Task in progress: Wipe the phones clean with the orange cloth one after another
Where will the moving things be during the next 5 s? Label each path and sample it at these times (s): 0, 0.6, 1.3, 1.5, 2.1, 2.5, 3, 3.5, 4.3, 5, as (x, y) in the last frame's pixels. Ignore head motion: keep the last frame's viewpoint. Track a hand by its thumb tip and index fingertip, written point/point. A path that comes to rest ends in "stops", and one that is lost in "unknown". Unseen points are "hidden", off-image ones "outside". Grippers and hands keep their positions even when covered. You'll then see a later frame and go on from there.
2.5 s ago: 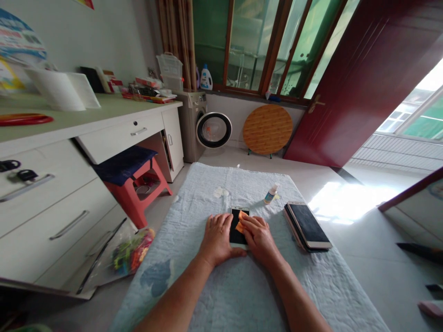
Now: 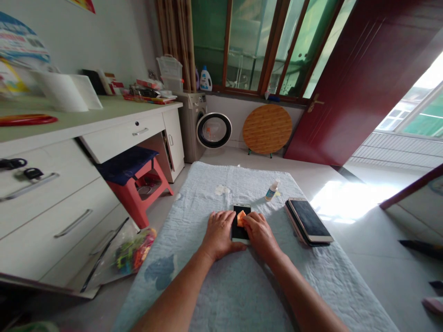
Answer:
orange cloth: (242, 219) (231, 203) (238, 201) (233, 207) (239, 230) (248, 211) (238, 226) (251, 233) (244, 213) (245, 219)
left hand: (247, 247)/(238, 214) (248, 250)/(239, 214) (246, 250)/(237, 211) (246, 249)/(234, 204) (246, 246)/(237, 210) (243, 249)/(238, 211) (246, 249)/(240, 212) (246, 249)/(242, 216) (245, 248)/(240, 211) (249, 247)/(244, 217)
right hand: (245, 222)/(240, 224) (236, 204)/(233, 209) (243, 204)/(239, 207) (237, 209)/(234, 214) (246, 235)/(243, 241) (252, 214)/(246, 214) (244, 229)/(238, 233) (261, 235)/(254, 238) (248, 218)/(241, 216) (250, 221)/(242, 221)

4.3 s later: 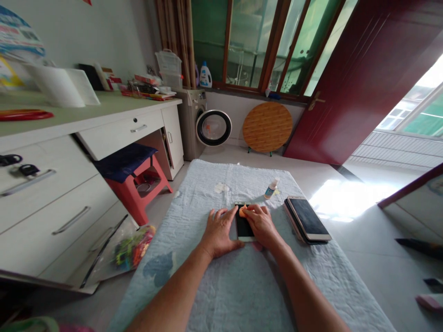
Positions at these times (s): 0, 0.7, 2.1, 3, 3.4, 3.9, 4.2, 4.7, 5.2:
orange cloth: (243, 211) (243, 217) (235, 204) (240, 202) (252, 205) (256, 232) (256, 224) (245, 201) (236, 217)
left hand: (243, 246)/(239, 209) (248, 245)/(243, 215) (253, 246)/(248, 218) (249, 245)/(246, 219) (249, 246)/(244, 219) (249, 244)/(244, 220) (249, 245)/(244, 219) (249, 245)/(244, 220) (246, 244)/(236, 205)
right hand: (247, 216)/(240, 214) (249, 219)/(241, 219) (240, 207)/(237, 209) (244, 207)/(241, 209) (255, 209)/(252, 213) (257, 236)/(256, 246) (260, 227)/(255, 232) (248, 203)/(245, 208) (239, 218)/(234, 222)

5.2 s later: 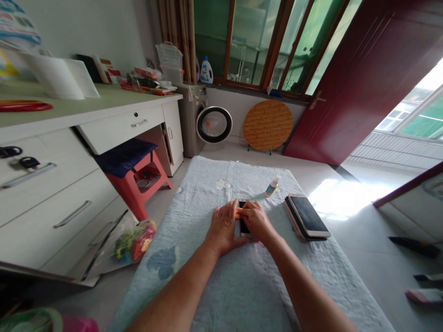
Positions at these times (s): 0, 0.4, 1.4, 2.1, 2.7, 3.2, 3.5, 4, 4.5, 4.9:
orange cloth: (238, 213) (244, 233) (254, 236) (240, 232) (246, 234) (273, 241) (267, 253) (260, 224) (255, 201) (257, 227)
left hand: (248, 239)/(238, 201) (250, 239)/(246, 215) stops
right hand: (241, 214)/(236, 218) (250, 235)/(247, 242) (260, 237)/(255, 242) (245, 237)/(243, 239) (251, 239)/(249, 238) (270, 233)/(270, 234) (262, 229)/(263, 232) (257, 210)/(256, 211) (256, 201)/(254, 202) (261, 229)/(258, 229)

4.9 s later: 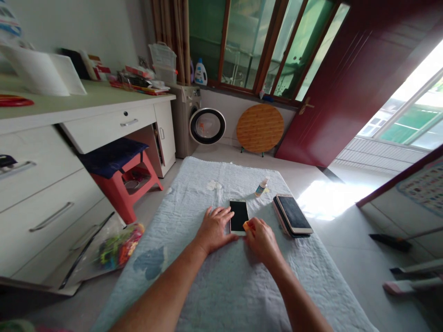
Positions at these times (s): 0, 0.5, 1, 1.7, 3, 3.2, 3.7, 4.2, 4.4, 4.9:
orange cloth: (246, 226) (249, 226) (240, 197) (227, 197) (244, 204) (244, 217) (243, 226) (240, 198) (233, 197) (229, 197)
left hand: (240, 237)/(236, 214) (240, 238)/(236, 214) (240, 239)/(235, 214) (240, 237)/(236, 214) (239, 238)/(235, 214) (239, 238)/(235, 214) (239, 236)/(235, 214) (239, 238)/(236, 214) (240, 237)/(235, 213) (240, 238)/(227, 200)
right hand: (250, 227)/(247, 228) (247, 213)/(245, 215) (244, 198)/(240, 198) (233, 197)/(228, 198) (247, 206)/(243, 205) (247, 219)/(243, 218) (248, 232)/(245, 238) (243, 200)/(239, 203) (237, 198)/(232, 200) (230, 197)/(225, 196)

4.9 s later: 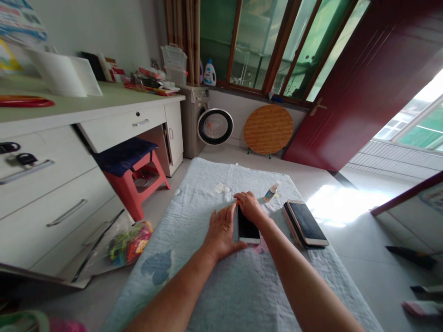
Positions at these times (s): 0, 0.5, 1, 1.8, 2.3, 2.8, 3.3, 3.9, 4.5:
orange cloth: (237, 201) (234, 201) (237, 212) (243, 236) (255, 241) (244, 244) (264, 241) (263, 234) (264, 239)
left hand: (249, 246)/(236, 204) (248, 246)/(236, 204) (246, 243)/(236, 204) (245, 245)/(243, 211) (241, 235)/(246, 222) (245, 233)/(247, 222) (242, 234)/(246, 222) (243, 235)/(245, 227) (250, 239)/(249, 225)
right hand: (239, 201)/(233, 199) (237, 199)/(234, 203) (235, 212)/(234, 216) (251, 236)/(246, 239) (260, 245)/(257, 247) (247, 243)/(245, 247) (268, 240)/(268, 241) (261, 225)/(262, 227) (266, 220)/(261, 219)

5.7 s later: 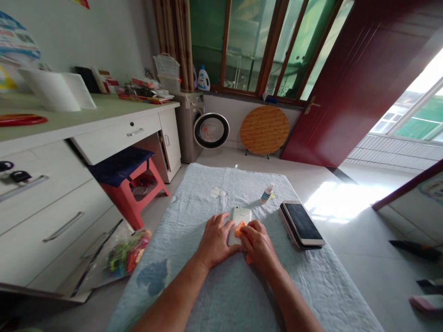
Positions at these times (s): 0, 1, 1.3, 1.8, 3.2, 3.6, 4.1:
left hand: (245, 248)/(236, 227) (254, 249)/(240, 236) (252, 248)/(241, 232) (247, 242)/(242, 226) (246, 246)/(240, 221) (248, 248)/(239, 219) (248, 247)/(240, 225)
right hand: (243, 235)/(239, 237) (252, 228)/(248, 227) (247, 230)/(243, 232) (245, 233)/(240, 230) (249, 233)/(238, 218) (248, 230)/(244, 233) (247, 236)/(242, 237)

